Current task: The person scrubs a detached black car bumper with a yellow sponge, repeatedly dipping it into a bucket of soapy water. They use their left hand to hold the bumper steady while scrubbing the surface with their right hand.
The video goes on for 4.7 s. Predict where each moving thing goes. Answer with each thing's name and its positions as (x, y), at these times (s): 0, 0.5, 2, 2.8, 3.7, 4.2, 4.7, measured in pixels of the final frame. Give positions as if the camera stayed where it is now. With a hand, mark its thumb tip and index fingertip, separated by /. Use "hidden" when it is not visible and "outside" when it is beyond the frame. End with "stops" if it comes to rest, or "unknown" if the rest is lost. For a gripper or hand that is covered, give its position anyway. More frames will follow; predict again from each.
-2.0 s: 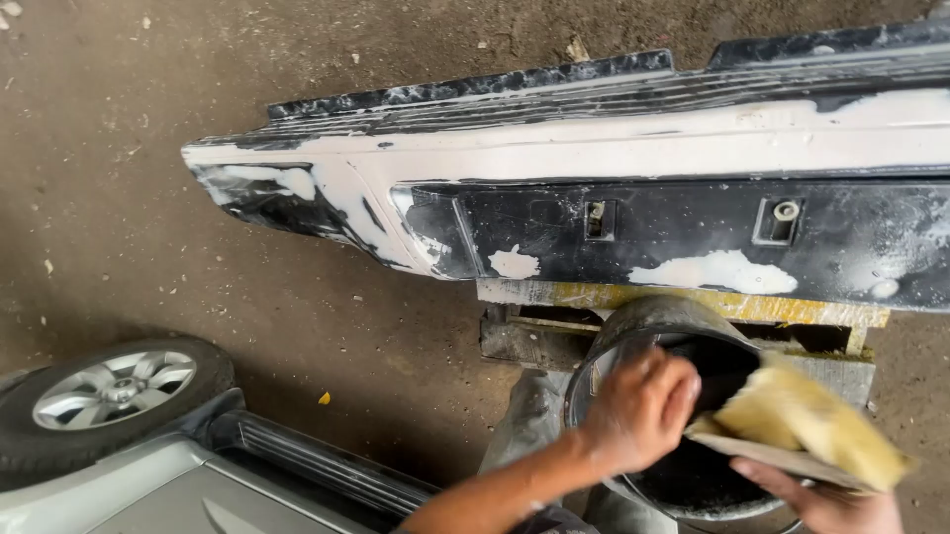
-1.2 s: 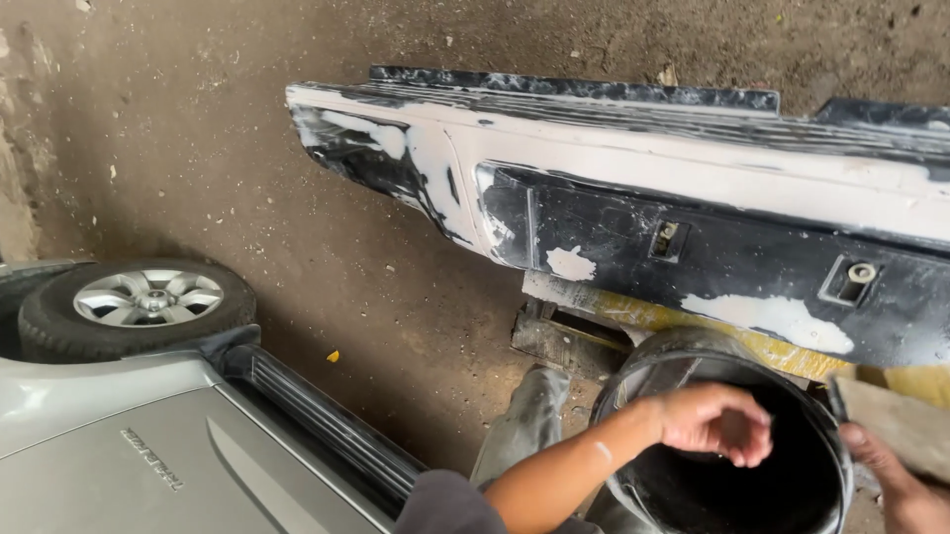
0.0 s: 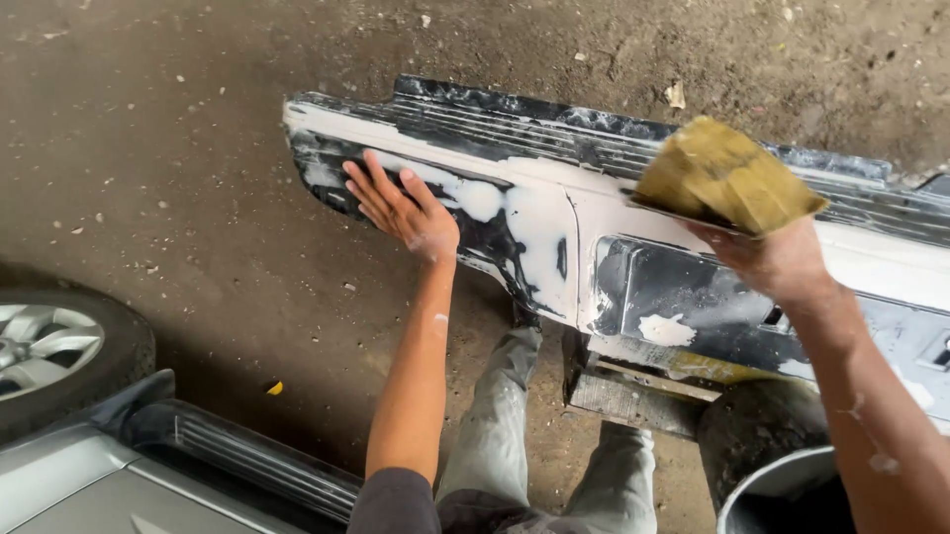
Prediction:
yellow sanding sponge pad: (724, 181) (716, 180) (437, 123) (360, 85) (429, 110) (449, 104) (415, 86)
left hand: (408, 172)/(370, 152) (403, 180)/(363, 161) (392, 190)/(356, 173) (408, 184)/(371, 169) (416, 187)/(374, 177) (408, 181)/(373, 172) (403, 176)/(370, 163)
right hand: (687, 219)/(709, 182) (672, 227)/(686, 181) (413, 172)/(403, 130) (369, 143)/(372, 116) (426, 162)/(431, 123) (442, 161)/(449, 116) (412, 142)/(426, 104)

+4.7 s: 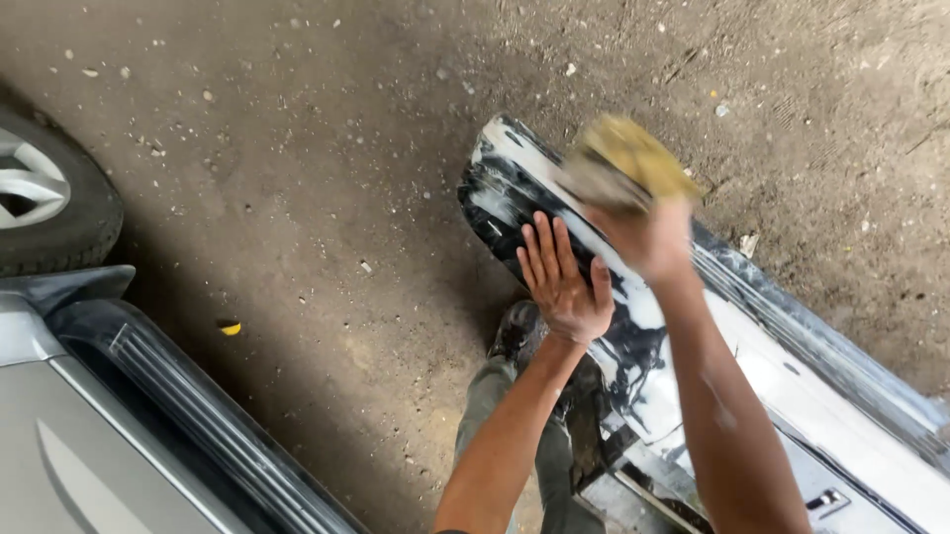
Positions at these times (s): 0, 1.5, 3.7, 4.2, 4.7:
yellow sanding sponge pad: (626, 165) (738, 247) hidden hidden outside
left hand: (595, 256)/(553, 217) (608, 255)/(568, 219) outside outside outside
right hand: (591, 211)/(622, 183) (682, 282)/(709, 247) unknown

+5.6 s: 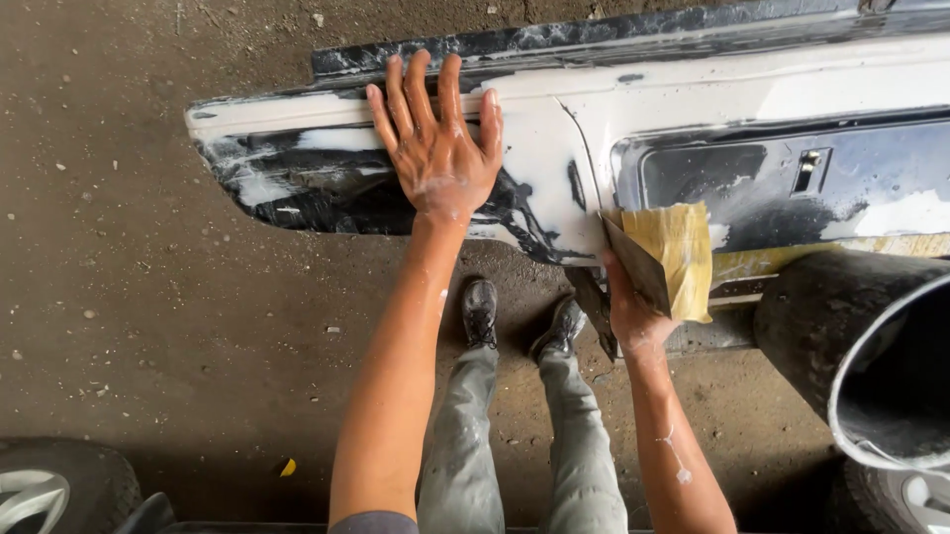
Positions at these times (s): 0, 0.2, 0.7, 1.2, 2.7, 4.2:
yellow sanding sponge pad: (662, 261) (646, 171) (646, 265) (645, 182) (643, 235) (645, 251)
right hand: (604, 249)/(639, 227) (597, 199)/(625, 178) (608, 227)/(603, 210) (598, 212)/(621, 204) (587, 233)/(588, 221) (596, 243)/(600, 233)

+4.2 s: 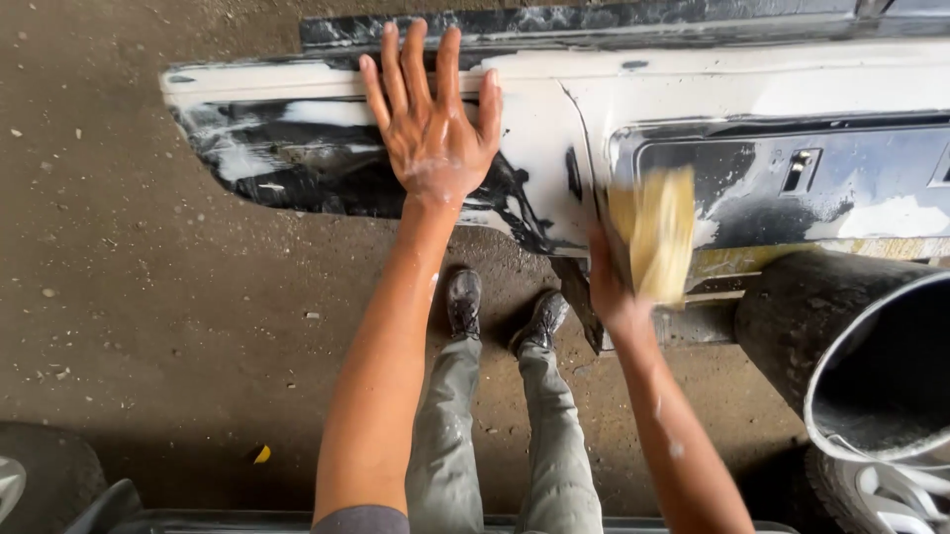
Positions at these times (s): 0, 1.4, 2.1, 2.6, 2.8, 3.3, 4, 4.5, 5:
yellow sanding sponge pad: (650, 234) outside (932, 382) outside outside outside (720, 302) (616, 217) (576, 51)
left hand: (492, 72)/(451, 25) (789, 280)/(775, 274) (777, 298)/(773, 295) (762, 306)/(757, 299) (803, 318)/(794, 337) (694, 187)/(678, 224) (559, 206)/(564, 159) (416, 45)/outside (407, 48)/outside
right hand: (600, 225)/(604, 215) outside (935, 361)/(916, 395) outside outside outside (668, 311)/(722, 273) (567, 207)/(601, 191) (535, 109)/(573, 78)

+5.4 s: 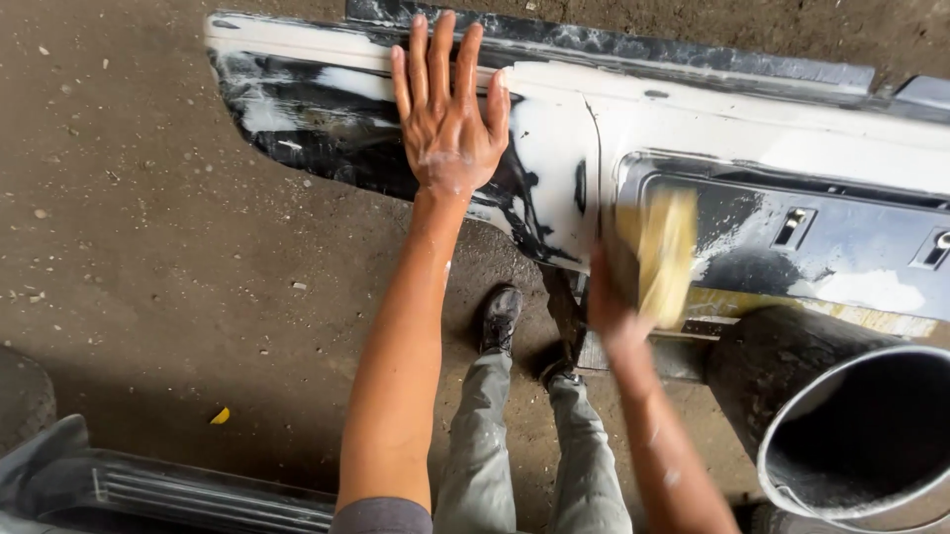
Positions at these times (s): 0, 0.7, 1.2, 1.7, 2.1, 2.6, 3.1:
yellow sanding sponge pad: (653, 258) (659, 231) (637, 288) (651, 177) (654, 128) (633, 291) (661, 177)
right hand: (594, 227)/(620, 207) (596, 225)/(600, 208) (596, 223)/(599, 203) (593, 179)/(616, 173) (599, 165)/(624, 147) (595, 225)/(609, 209) (601, 214)/(601, 209)

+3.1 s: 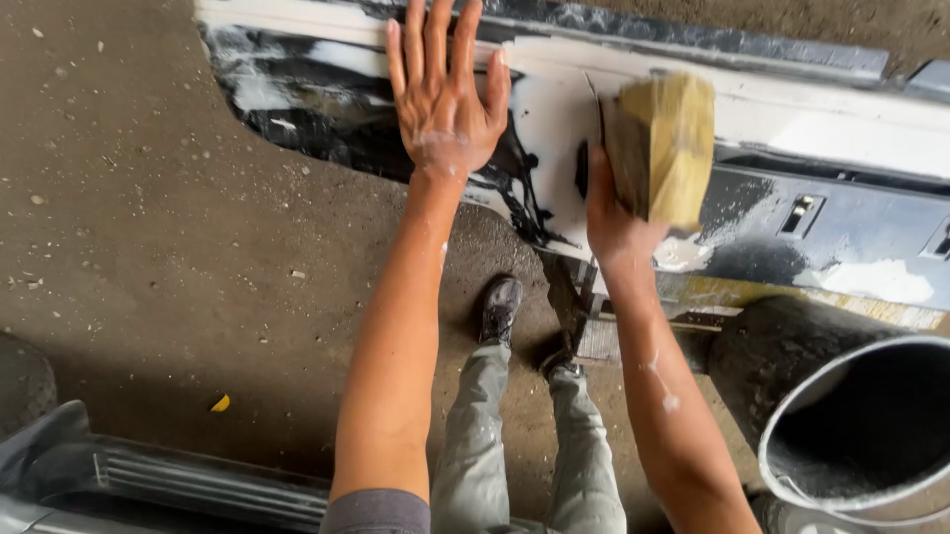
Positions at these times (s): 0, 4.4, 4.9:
left hand: (499, 50)/outside (735, 209)/(699, 234) (561, 123)/(551, 59)

